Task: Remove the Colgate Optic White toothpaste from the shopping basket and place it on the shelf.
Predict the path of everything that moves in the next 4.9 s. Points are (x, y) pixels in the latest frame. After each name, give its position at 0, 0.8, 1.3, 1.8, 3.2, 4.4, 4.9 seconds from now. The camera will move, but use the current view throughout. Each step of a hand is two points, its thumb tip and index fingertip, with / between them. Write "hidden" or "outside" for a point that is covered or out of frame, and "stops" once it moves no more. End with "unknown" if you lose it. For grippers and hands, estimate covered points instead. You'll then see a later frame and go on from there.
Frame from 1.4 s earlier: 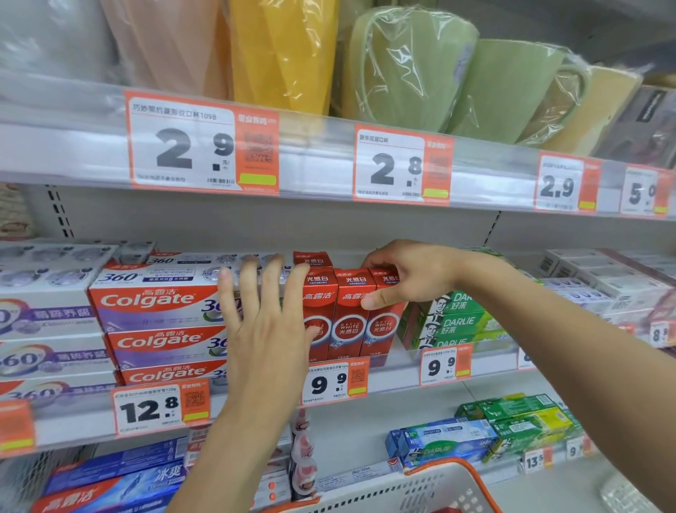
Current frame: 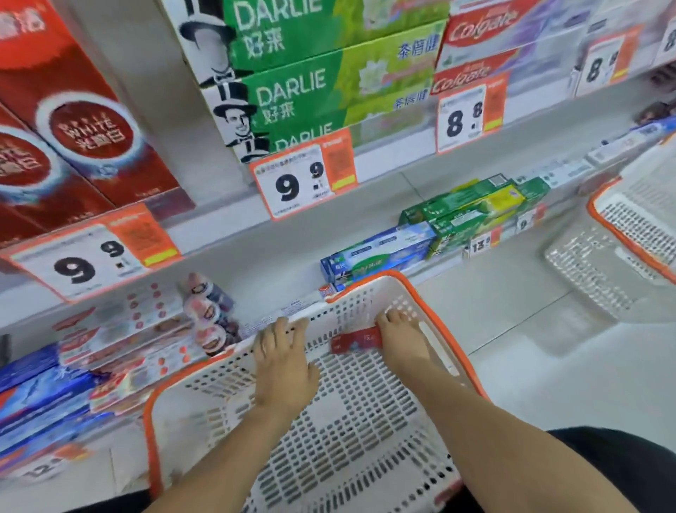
red Colgate Optic White toothpaste box: (357, 341) (266, 356) (230, 411) hidden (145, 83) (123, 119) (153, 92)
left hand: (309, 379)/(298, 334) (262, 457)/(269, 378) outside/(224, 399) outside (57, 79)/outside outside unknown
right hand: (390, 345)/(381, 319) (280, 253)/(294, 293) (262, 381)/(272, 278) unknown

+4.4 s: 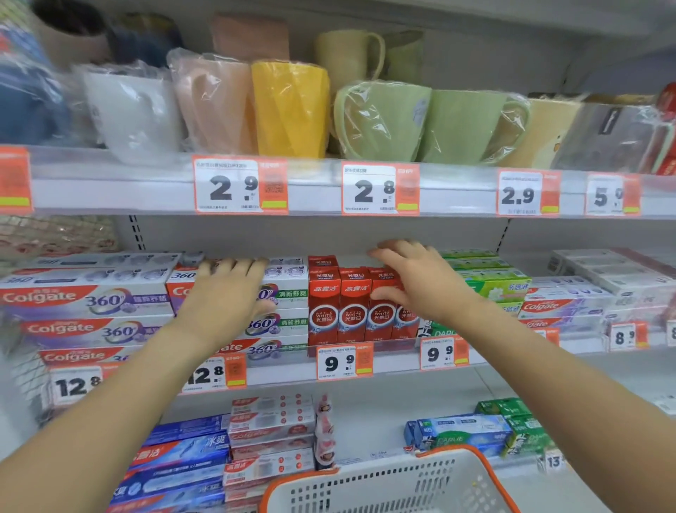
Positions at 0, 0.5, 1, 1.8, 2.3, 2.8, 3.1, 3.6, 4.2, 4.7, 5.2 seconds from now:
red Colgate Optic White toothpaste box: (408, 315) (419, 305) stops
left hand: (279, 303)/(264, 260) (218, 321)/(200, 252) (174, 326)/(158, 254) (208, 308)/(192, 256) (427, 309)/(420, 272) (444, 320)/(432, 261) (443, 313)/(433, 251) (442, 317)/(428, 278) (441, 320)/(432, 269) (507, 315)/(487, 254) (495, 311)/(486, 254)
right hand: (370, 290)/(368, 250) (277, 306)/(252, 260) (243, 311)/(215, 261) (262, 305)/(251, 264) (482, 309)/(475, 257) (483, 309)/(476, 261) (491, 311)/(488, 262) (496, 310)/(483, 244) (511, 314)/(502, 249) (532, 319)/(524, 276) (541, 329)/(507, 283)

